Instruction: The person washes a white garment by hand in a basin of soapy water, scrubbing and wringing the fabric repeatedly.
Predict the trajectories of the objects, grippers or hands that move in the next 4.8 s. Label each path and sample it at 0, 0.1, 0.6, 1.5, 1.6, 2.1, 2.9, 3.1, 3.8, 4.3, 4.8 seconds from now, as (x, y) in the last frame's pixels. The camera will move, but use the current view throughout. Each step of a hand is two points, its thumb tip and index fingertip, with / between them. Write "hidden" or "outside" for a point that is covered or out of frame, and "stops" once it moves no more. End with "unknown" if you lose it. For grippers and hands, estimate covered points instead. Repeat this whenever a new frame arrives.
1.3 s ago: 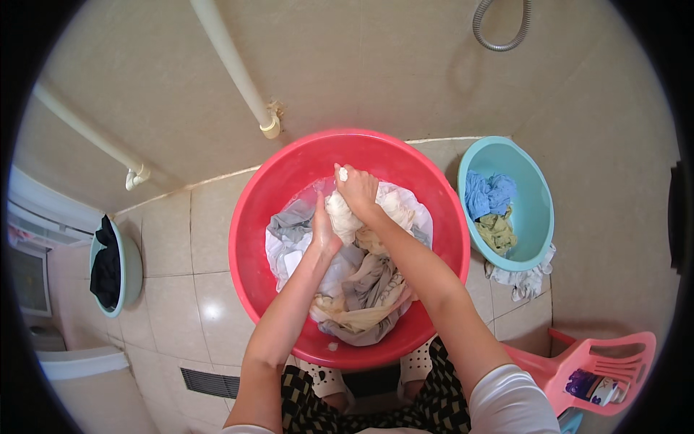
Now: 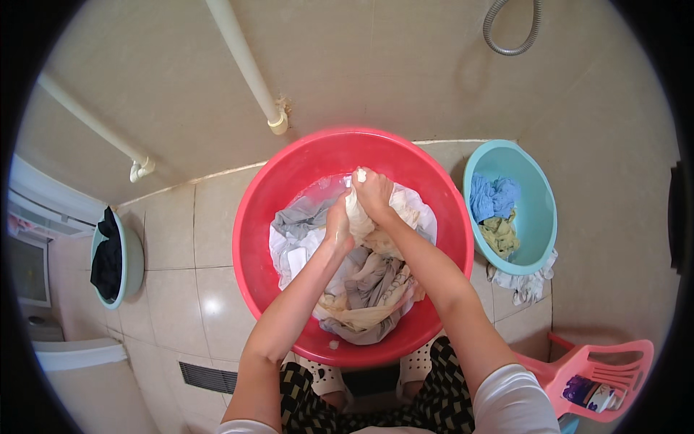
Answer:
cream-white garment: (367, 220) (364, 219) (380, 220) (364, 212) (361, 209) (367, 204) (388, 212) (365, 217) (384, 219) (388, 214) (388, 209)
left hand: (346, 189)/(361, 188) (340, 186)/(356, 184) (321, 179)/(332, 185) (338, 181)/(357, 178) (329, 178)/(346, 175) (350, 191)/(351, 183) (327, 182)/(341, 180) (337, 179)/(358, 180) (316, 175)/(329, 181) (329, 182)/(345, 180) (332, 167)/(347, 172)
right hand: (354, 170)/(361, 173) (353, 168)/(358, 176) (314, 202)/(317, 207) (358, 162)/(364, 167) (356, 160)/(360, 166) (382, 146)/(377, 159) (330, 182)/(339, 181) (356, 169)/(364, 171) (316, 203)/(317, 207) (333, 171)/(337, 178) (356, 162)/(354, 174)

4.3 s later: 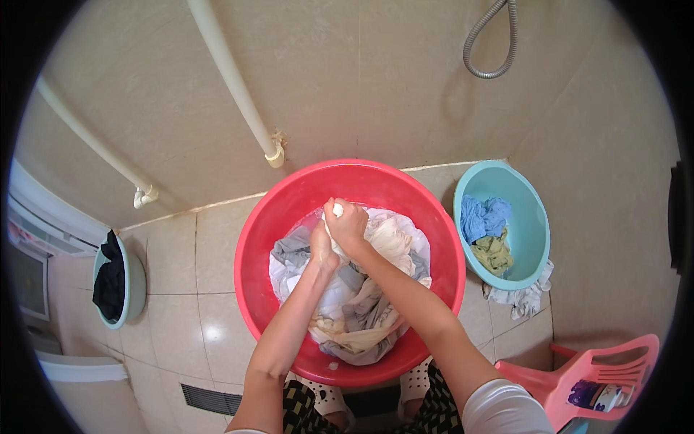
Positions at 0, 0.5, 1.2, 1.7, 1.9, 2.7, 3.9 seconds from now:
cream-white garment: (382, 241) (381, 236) (377, 245) (376, 236) (358, 233) (325, 217) (360, 243)
left hand: (325, 213)/(340, 210) (327, 198)/(342, 203) (309, 198)/(319, 205) (324, 202)/(340, 202) (330, 195)/(353, 198) (312, 194)/(308, 190) (291, 215)/(304, 214)
right hand: (329, 202)/(333, 208) (350, 193)/(349, 204) (310, 226)/(315, 231) (339, 187)/(341, 194) (360, 179)/(362, 193) (338, 238)/(334, 221) (292, 250)/(295, 244)

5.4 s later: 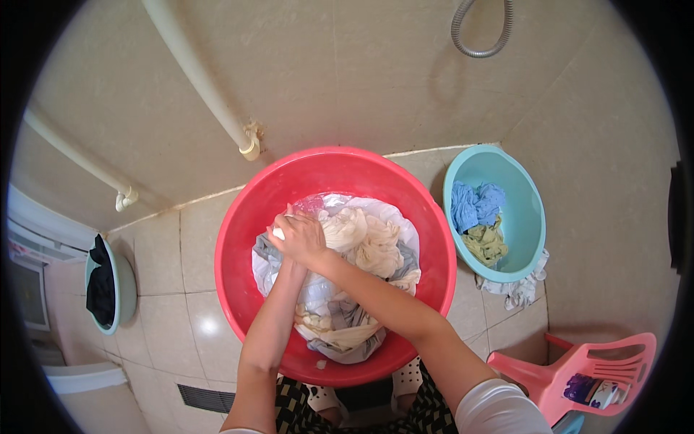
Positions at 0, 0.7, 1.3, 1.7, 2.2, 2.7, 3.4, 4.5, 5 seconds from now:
cream-white garment: (356, 235) (358, 229) (346, 239) (363, 232) (360, 235) (352, 240) (334, 238) (333, 244) (334, 235)
left hand: (290, 207)/(299, 202) (288, 211)/(309, 202) (275, 204)/(288, 215) (297, 209)/(316, 201) (295, 204)/(310, 205) (286, 207)/(299, 207) (298, 213)/(315, 209) (299, 208)/(318, 203) (304, 210)/(310, 213)
right hand: (274, 226)/(283, 226) (306, 193)/(320, 193) (264, 261)/(282, 258) (312, 199)/(320, 198) (309, 201)/(314, 208) (276, 240)/(284, 242) (327, 187)/(333, 195) (317, 195)/(322, 202) (333, 179)/(341, 187)

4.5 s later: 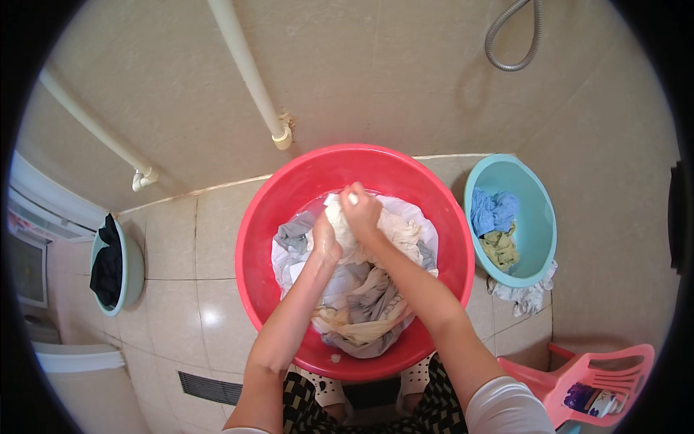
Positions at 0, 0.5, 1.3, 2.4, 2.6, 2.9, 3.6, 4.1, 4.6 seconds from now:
cream-white garment: (358, 239) (359, 230) (356, 228) (373, 221) (359, 227) (371, 229) (374, 228) (388, 225) (365, 233)
left hand: (327, 202)/(345, 198) (331, 203)/(337, 207) (334, 183)/(347, 178) (324, 190)/(333, 190) (331, 181)/(346, 176) (319, 159)/(346, 158) (340, 174)/(354, 170) (325, 165)/(339, 166) (333, 170)/(344, 167)
right hand: (346, 189)/(350, 197) (363, 175)/(369, 184) (336, 171)/(343, 169) (322, 191)/(330, 189) (341, 162)/(348, 164) (339, 146)/(346, 153) (348, 157)/(354, 160) (314, 187)/(324, 190) (330, 157)/(337, 158)

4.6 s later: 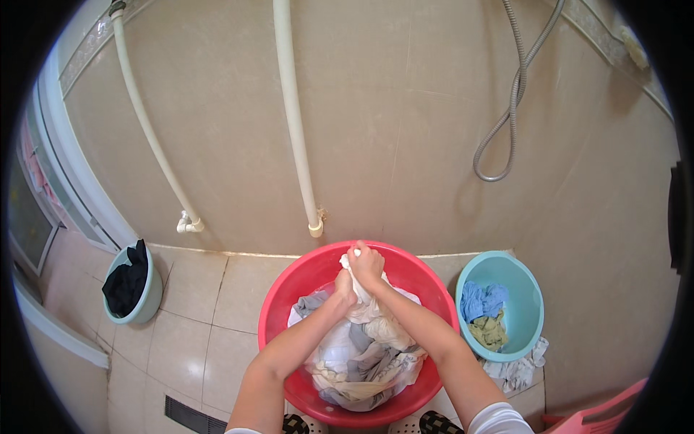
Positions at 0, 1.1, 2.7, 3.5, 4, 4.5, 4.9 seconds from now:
cream-white garment: (372, 312) (391, 309) (375, 311) (392, 310) (375, 315) (381, 312) (374, 316)
right hand: (352, 248)/(357, 250) (355, 267)/(358, 271) (372, 256)/(376, 262) (353, 272)/(357, 274) (372, 261)/(377, 267) (327, 296)/(334, 300) (357, 266)/(362, 267)

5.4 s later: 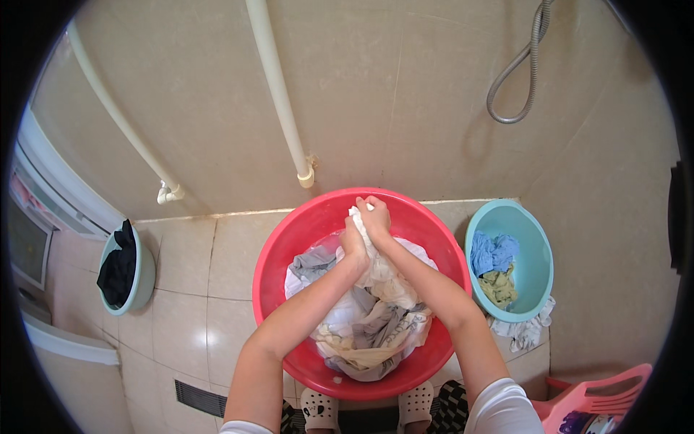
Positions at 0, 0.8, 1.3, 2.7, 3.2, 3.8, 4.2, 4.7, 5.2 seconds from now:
left hand: (351, 216)/(363, 215) (341, 221)/(352, 220) (345, 231)/(358, 227) (338, 221)/(349, 232) (349, 219)/(361, 222) (339, 206)/(350, 207) (350, 223)/(363, 224) (337, 238)/(347, 238) (347, 242)/(357, 243)
right hand: (361, 199)/(363, 208) (337, 224)/(343, 228) (356, 212)/(363, 219) (360, 218)/(366, 222) (349, 213)/(354, 215) (326, 219)/(333, 223) (358, 208)/(363, 212) (331, 256)/(338, 260) (358, 226)/(364, 231)

